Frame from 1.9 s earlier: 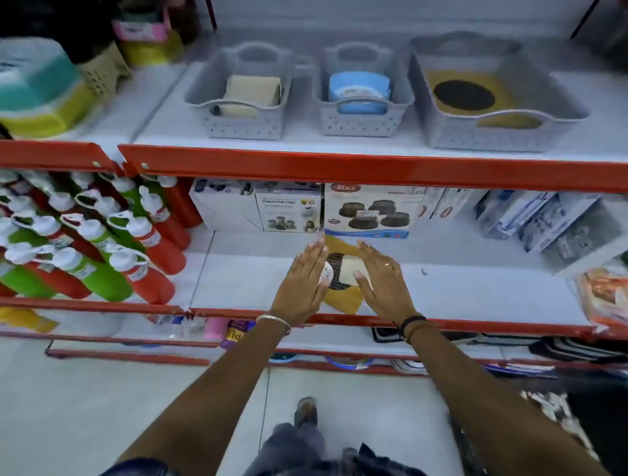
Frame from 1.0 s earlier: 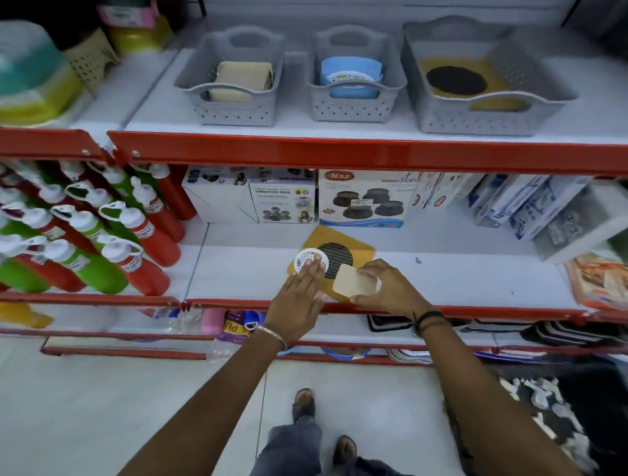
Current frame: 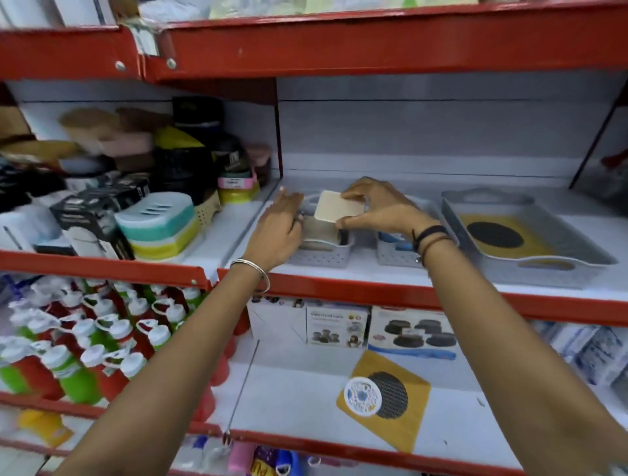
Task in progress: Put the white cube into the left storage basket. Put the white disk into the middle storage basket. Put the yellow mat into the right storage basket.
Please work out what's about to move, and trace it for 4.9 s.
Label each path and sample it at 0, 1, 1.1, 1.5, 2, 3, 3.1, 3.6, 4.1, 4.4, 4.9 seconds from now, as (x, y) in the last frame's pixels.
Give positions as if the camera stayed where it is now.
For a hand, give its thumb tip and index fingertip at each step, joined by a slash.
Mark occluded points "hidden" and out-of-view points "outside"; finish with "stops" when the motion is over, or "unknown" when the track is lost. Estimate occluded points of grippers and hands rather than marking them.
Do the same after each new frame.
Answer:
cream-white square block: (339, 207) (318, 229) stops
white perforated disk: (362, 397) (362, 397) (362, 397) (359, 393) (361, 401) (443, 241) (432, 222) (418, 227) (406, 231) stops
left hand: (298, 216)/(300, 195) (316, 283)/(326, 259) (329, 328)/(339, 303) (341, 414)/(332, 382) (343, 417)/(340, 386) (396, 238)/(391, 199) (389, 223)/(383, 187) (392, 224)/(394, 235) (403, 257)/(418, 237) (395, 355)/(401, 342) (351, 399)/(340, 378)
right hand: (338, 224)/(342, 197) (351, 284)/(351, 270) (357, 326)/(356, 314) (357, 404)/(363, 384) (358, 419)/(367, 386) (450, 268)/(448, 235) (435, 242)/(438, 220) (406, 225)/(424, 242) (454, 249)/(450, 249) (426, 362)/(427, 357) (405, 425)/(416, 425)

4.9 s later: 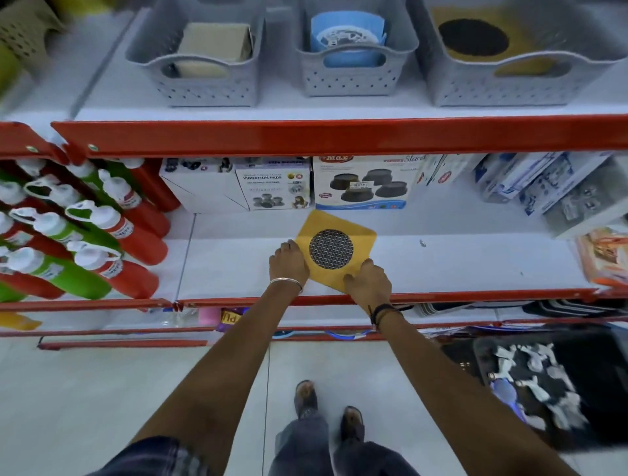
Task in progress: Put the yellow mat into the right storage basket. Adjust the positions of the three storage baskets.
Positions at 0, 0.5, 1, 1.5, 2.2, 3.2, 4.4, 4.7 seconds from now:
yellow mat with black mesh circle: (332, 249) (341, 250) (412, 156) outside (480, 43) (478, 33) stops
left hand: (297, 260)/(286, 242) (308, 275)/(294, 267) (359, 214)/(350, 208) (493, 11)/(486, 10) (469, 59)/(452, 61) (347, 57)/(332, 27) (176, 4)/outside (176, 11)/(174, 5)
right hand: (350, 275)/(360, 273) (371, 273)/(381, 272) (481, 182)/(499, 167) outside/(611, 3) (519, 59)/(513, 40) (371, 50)/outside outside (251, 6)/(245, 0)

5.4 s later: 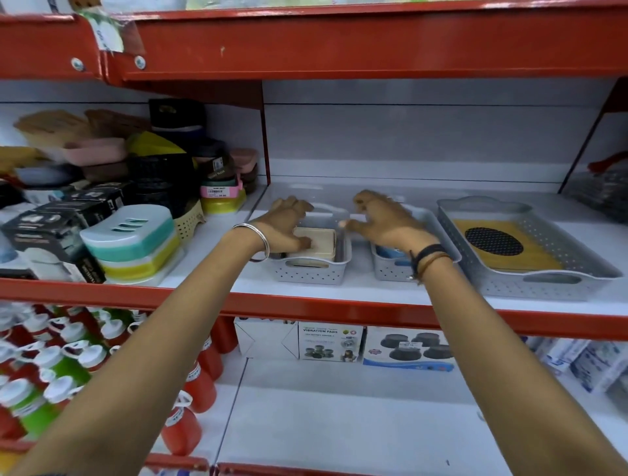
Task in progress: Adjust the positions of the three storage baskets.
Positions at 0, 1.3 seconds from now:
small gray storage basket: (312, 249) (330, 269)
left hand: (312, 242)/(312, 209) (444, 288)/(436, 281)
right hand: (340, 221)/(352, 203) (541, 276)/(568, 302)

